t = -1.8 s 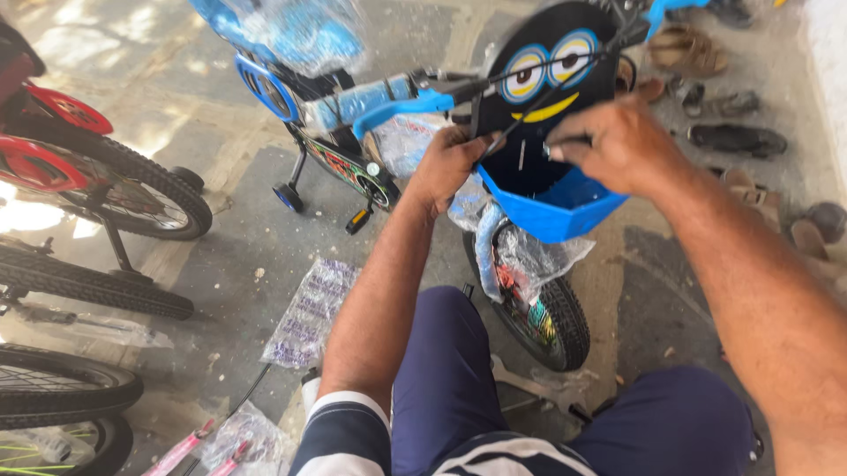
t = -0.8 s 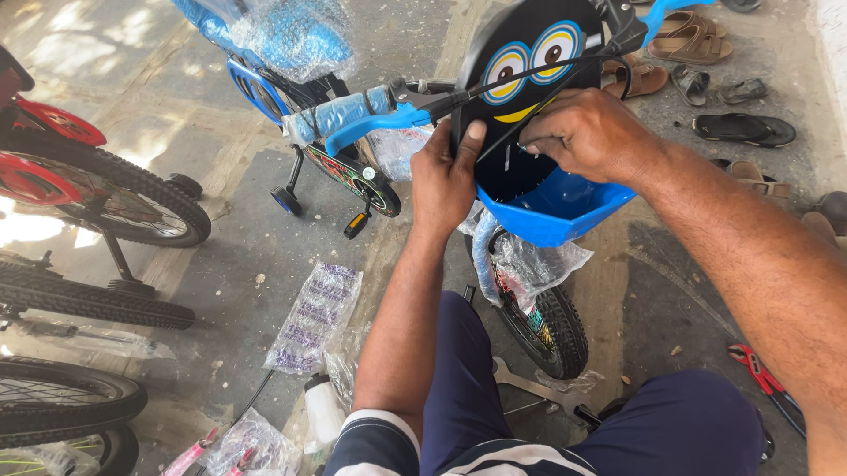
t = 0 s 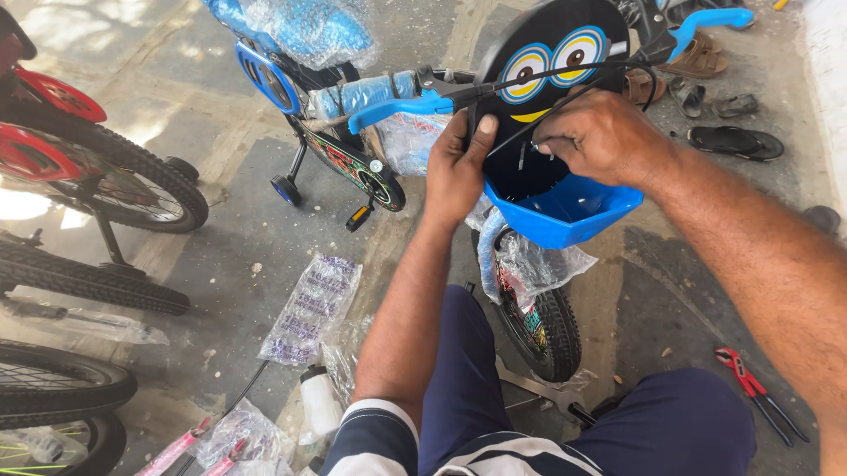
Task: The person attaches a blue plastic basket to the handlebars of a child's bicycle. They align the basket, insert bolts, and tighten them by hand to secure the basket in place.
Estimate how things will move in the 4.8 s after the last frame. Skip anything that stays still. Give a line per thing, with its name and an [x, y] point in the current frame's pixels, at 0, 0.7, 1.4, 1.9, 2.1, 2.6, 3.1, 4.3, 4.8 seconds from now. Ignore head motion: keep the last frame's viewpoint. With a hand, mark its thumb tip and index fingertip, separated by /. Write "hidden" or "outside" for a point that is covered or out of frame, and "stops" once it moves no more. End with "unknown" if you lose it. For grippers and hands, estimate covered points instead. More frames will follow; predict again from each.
blue basket with black cartoon-face back: [556, 139] [553, 131] [551, 133] [553, 133] [557, 134] [564, 130] [569, 126] hidden [557, 146]
left hand: [490, 122]/[497, 112] [486, 106]/[496, 113] [498, 107]/[488, 115] [485, 95]/[509, 99] [490, 97]/[505, 106] [499, 104]/[514, 97] [489, 130]/[471, 125] [523, 378]/[523, 354] [499, 310]/[496, 303]
right hand: [546, 151]/[541, 142] [540, 146]/[533, 136] [543, 144]/[542, 138] [537, 150]/[534, 140] [542, 148]/[536, 141] [546, 144]/[547, 132] [540, 140]/[554, 132] [553, 374]/[538, 350] [516, 341]/[513, 306]

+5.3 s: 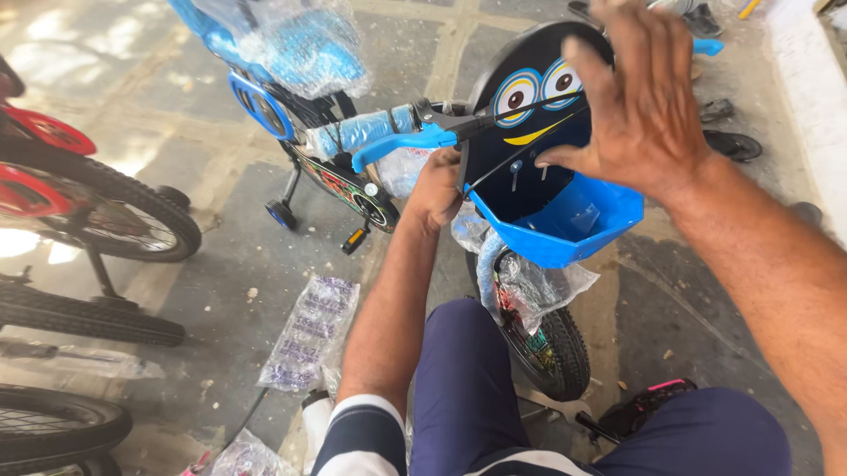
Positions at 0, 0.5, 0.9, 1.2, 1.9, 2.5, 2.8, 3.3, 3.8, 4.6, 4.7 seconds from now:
small silver bolt with washer: [516, 165] [520, 161] [516, 164] [520, 160] [525, 158] [527, 156] [525, 155] [526, 156] [527, 158] [533, 169] [533, 169]
left hand: [481, 166]/[491, 150] [499, 163]/[505, 149] [502, 155]/[508, 145] [505, 156]/[509, 140] [501, 153]/[507, 141] [495, 160]/[502, 146] [492, 159]/[498, 135] [488, 154]/[490, 133] [499, 158]/[508, 143] [470, 198]/[463, 167] [466, 189]/[461, 165]
right hand: [543, 165]/[570, 44] [533, 163]/[574, 39] [537, 156]/[567, 43] [542, 158]/[570, 36] [535, 162]/[573, 32] [538, 158]/[567, 37] [538, 157]/[564, 34] [541, 160]/[566, 34] [536, 159]/[570, 34] [560, 149]/[581, 46] [562, 145]/[586, 39]

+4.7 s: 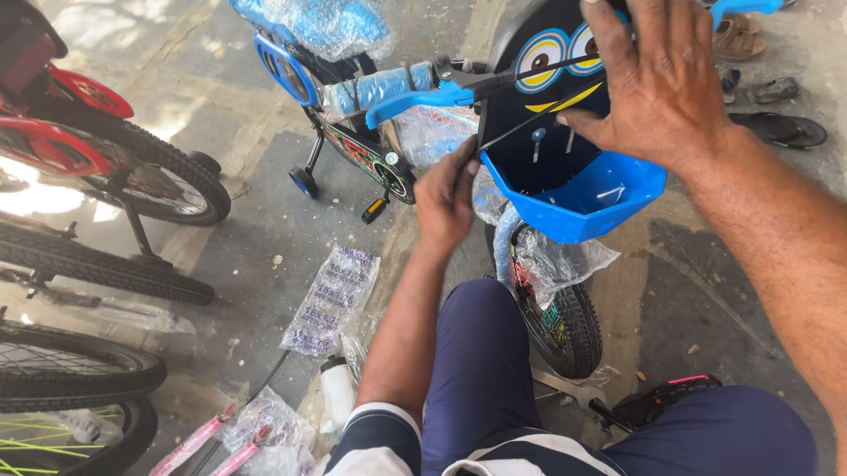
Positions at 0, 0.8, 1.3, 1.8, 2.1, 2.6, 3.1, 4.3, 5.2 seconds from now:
left hand: [475, 164]/[470, 139] [470, 138]/[476, 134] [482, 155]/[480, 132] [484, 165]/[485, 136] [482, 151]/[473, 133] [474, 159]/[477, 135] [477, 161]/[483, 144] [470, 117]/[506, 120] [471, 131]/[498, 161]
right hand: [573, 117]/[596, 1] [563, 124]/[595, 6] [564, 123]/outside [624, 99]/outside [671, 71]/[652, 10] [595, 111]/[619, 1] [573, 115]/outside [533, 140]/[549, 138] [548, 148]/[558, 149]

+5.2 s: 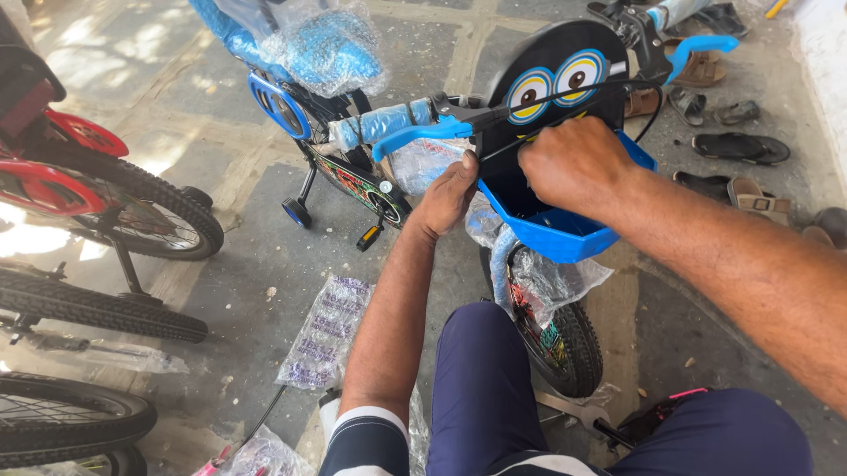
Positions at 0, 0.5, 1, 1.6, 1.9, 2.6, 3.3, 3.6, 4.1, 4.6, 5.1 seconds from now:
blue basket with black cartoon-face back: [559, 148] [554, 142] [556, 153] [552, 158] [551, 156] [552, 153] [625, 203] [613, 204] [613, 198] [605, 194] [602, 190]
child's blue and black bicycle: [417, 165] [417, 165] [417, 165] [417, 165] [417, 165] [417, 165] [439, 171] [447, 176] [453, 175] [448, 172] [445, 174]
small silver bolt with washer: hidden hidden [530, 160] [523, 163] [522, 160] [520, 161] [577, 201] [577, 187] [575, 195] hidden hidden
left hand: [466, 156]/[493, 184] [489, 157]/[496, 151] [502, 168]/[510, 149] [495, 161]/[507, 145] [496, 159]/[505, 149] [501, 155]/[509, 151] [533, 214]/[534, 219] [505, 208]/[513, 207] [516, 206]/[525, 196] [526, 198]/[534, 186] [527, 196]/[537, 183]
right hand: [543, 172]/[552, 173] [537, 165]/[547, 160] [531, 167]/[576, 29] [532, 167]/[555, 45] [539, 162]/[558, 43] [546, 165]/[572, 61] [600, 203]/[640, 94] [619, 193]/[646, 135] [581, 209]/[606, 215] [580, 208]/[599, 211] [585, 207]/[596, 210]

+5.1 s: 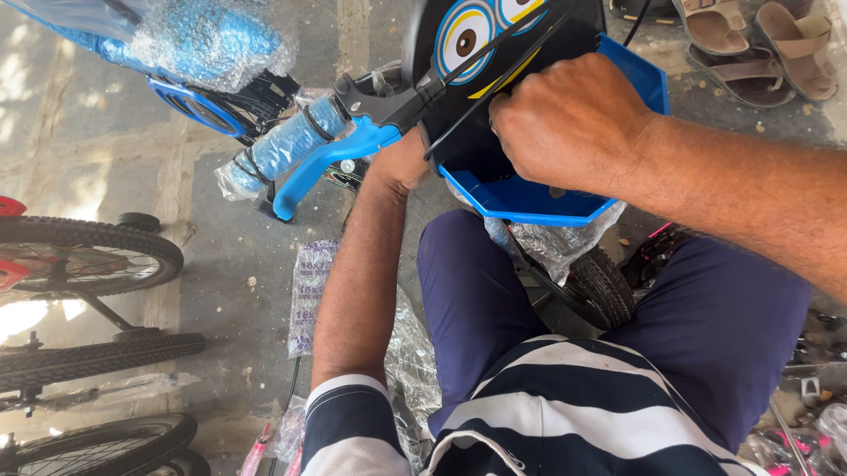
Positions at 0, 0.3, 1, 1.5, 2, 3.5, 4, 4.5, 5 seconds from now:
blue basket with black cartoon-face back: [535, 99] [538, 99] [528, 107] [533, 105] [539, 105] [528, 109] [529, 105] [548, 108] [549, 124]
left hand: [457, 130]/[464, 111] [461, 136]/[470, 119] [461, 140]/[467, 118] [460, 138]/[466, 117] [461, 140]/[468, 131] [426, 140]/[445, 125] [428, 136]/[445, 140] [437, 146]/[451, 142] [436, 181]/[450, 144]
right hand: [519, 133]/[532, 131] [519, 129]/[535, 131] [507, 150]/[501, 117] [516, 140]/[517, 127] [518, 131]/[518, 123] [511, 131]/[511, 119] [522, 122]/[513, 105] [538, 139]/[537, 114] [514, 137]/[448, 67]

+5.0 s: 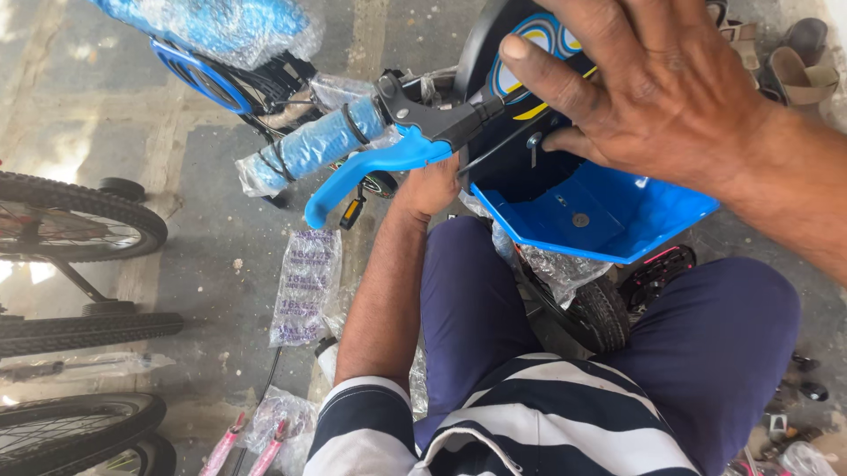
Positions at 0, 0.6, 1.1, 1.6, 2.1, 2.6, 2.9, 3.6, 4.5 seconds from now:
left hand: [448, 178]/[468, 142] [449, 171]/[459, 128] [456, 174]/[469, 146] [466, 180]/[469, 174] [461, 179]/[460, 176] [472, 172]/[486, 160] [470, 174]/[480, 151] [455, 163]/[459, 137] [458, 143]/[471, 131]
right hand: [549, 143]/[511, 61] [568, 174]/[525, 71] [577, 252]/[592, 234] [577, 278]/[581, 246] [570, 178]/[550, 123] [545, 154]/[531, 139] [544, 149]/[545, 139] [555, 144]/[539, 125] [552, 163]/[541, 152]

